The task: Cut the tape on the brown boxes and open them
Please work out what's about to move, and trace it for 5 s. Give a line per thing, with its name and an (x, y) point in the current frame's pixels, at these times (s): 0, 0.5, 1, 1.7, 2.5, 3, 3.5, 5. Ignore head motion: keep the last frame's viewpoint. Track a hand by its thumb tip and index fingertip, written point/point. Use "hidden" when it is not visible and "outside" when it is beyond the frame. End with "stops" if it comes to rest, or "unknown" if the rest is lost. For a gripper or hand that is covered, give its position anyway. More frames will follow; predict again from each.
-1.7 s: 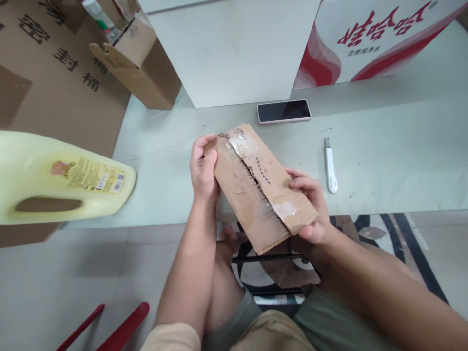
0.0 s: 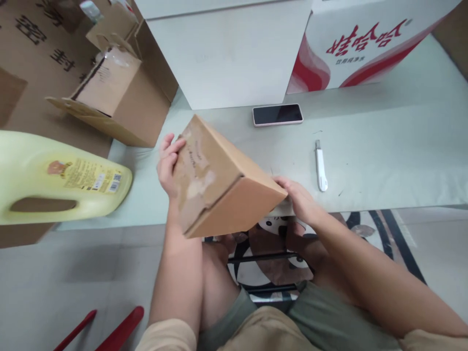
small brown taped cardboard box: (223, 180) (265, 133) (250, 163) (250, 164) (253, 161) (254, 161) (252, 162) (269, 180)
white utility knife: (321, 167) (321, 167) (321, 167) (310, 166) (315, 194) (321, 196) (360, 195) (371, 169)
right hand: (281, 182)/(260, 184) (291, 200)/(288, 165) (279, 210)/(269, 192) (313, 168)/(302, 155) (293, 190)/(295, 189) (295, 191)/(296, 192) (373, 180)/(346, 185) (433, 172)/(364, 157)

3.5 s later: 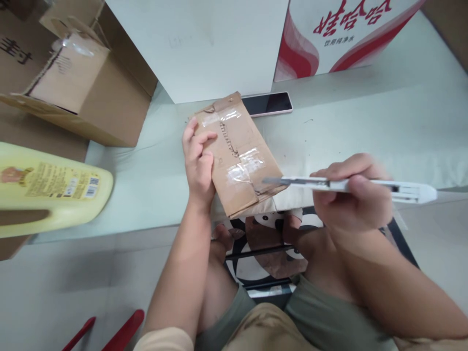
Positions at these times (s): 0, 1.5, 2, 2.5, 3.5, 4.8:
small brown taped cardboard box: (237, 156) (251, 175) (247, 160) (245, 148) (244, 131) (234, 168)
white utility knife: (351, 186) (362, 157) (289, 140) stops
left hand: (210, 152)/(217, 139) (195, 163)/(217, 153) unknown
right hand: (365, 168)/(335, 175) (432, 155)/(354, 144) (283, 162)/(283, 156) (294, 176)/(281, 147) (271, 170)/(284, 165) (300, 148)/(297, 150)

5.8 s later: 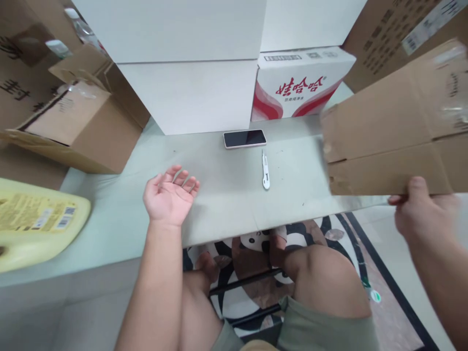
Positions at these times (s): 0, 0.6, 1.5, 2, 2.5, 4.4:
small brown taped cardboard box: (399, 132) (337, 100) stops
small brown taped cardboard box: (80, 130) (80, 130) (67, 144) (179, 212) (211, 191) (215, 175)
left hand: (161, 174)/(173, 170) (152, 172)/(160, 172) (91, 198)/(89, 198) (83, 191)/(111, 171) (122, 185)/(142, 187) (170, 173)/(176, 164)
right hand: (401, 172)/(400, 180) (319, 150)/(320, 152) (91, 163)/(81, 163) (250, 208)/(252, 219) (270, 201)/(263, 197) (242, 215)/(229, 200)

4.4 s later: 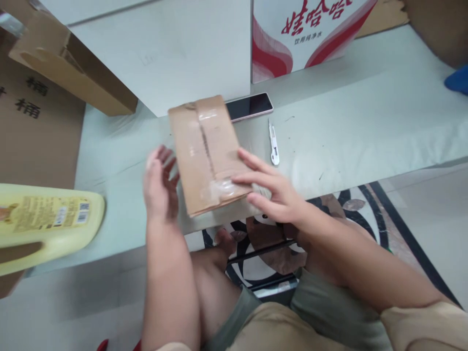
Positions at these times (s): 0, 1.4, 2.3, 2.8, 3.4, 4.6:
white utility knife: (273, 143) (275, 152) (281, 206) (274, 211) (306, 217) (306, 169)
left hand: (161, 159)/(170, 148) (191, 172)/(188, 149) (231, 202)/(222, 182) (232, 203)/(221, 181) (232, 210)/(220, 180) (208, 209)/(194, 180)
right hand: (247, 200)/(231, 184) (259, 173)/(258, 151) (262, 206)/(263, 204) (261, 205)/(253, 208) (283, 210)/(271, 213) (295, 164)/(290, 158)

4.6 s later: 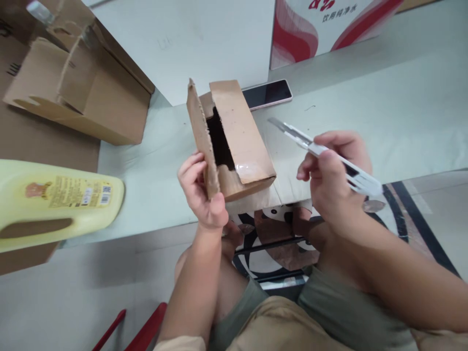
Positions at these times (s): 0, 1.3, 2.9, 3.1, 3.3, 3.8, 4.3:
small brown taped cardboard box: (230, 141) (241, 134) (230, 151) (222, 143) (222, 134) outside outside
white utility knife: (329, 159) hidden (292, 144) stops
left hand: (221, 196)/(208, 165) (185, 163)/(194, 150) (162, 153)/(179, 151) (145, 149)/(166, 145) (133, 153)/(157, 153) (146, 157)/(162, 152) (153, 149)/(167, 147)
right hand: (319, 151)/(311, 146) (286, 151)/(308, 103) (302, 131)/(300, 147) (299, 132)/(307, 118) (287, 145)/(280, 157) outside outside

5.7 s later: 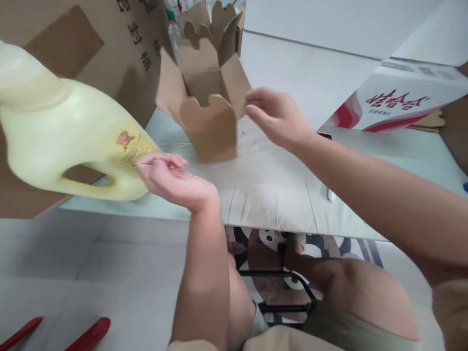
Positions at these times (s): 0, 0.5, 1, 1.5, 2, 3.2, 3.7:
small brown taped cardboard box: (206, 102) (336, 161) (369, 162) (344, 176) (330, 176) (326, 178) (332, 129)
left hand: (162, 155)/(172, 173) (255, 140)/(265, 144) (304, 151)/(286, 137) (275, 152)/(260, 138) (272, 153)/(260, 138) (253, 155)/(262, 146) (251, 150)/(254, 160)
right hand: (242, 109)/(244, 106) (352, 190)/(390, 156) (360, 185)/(398, 157) (359, 188)/(341, 178) (351, 193)/(339, 184) (355, 189)/(342, 170) (332, 202)/(322, 173)

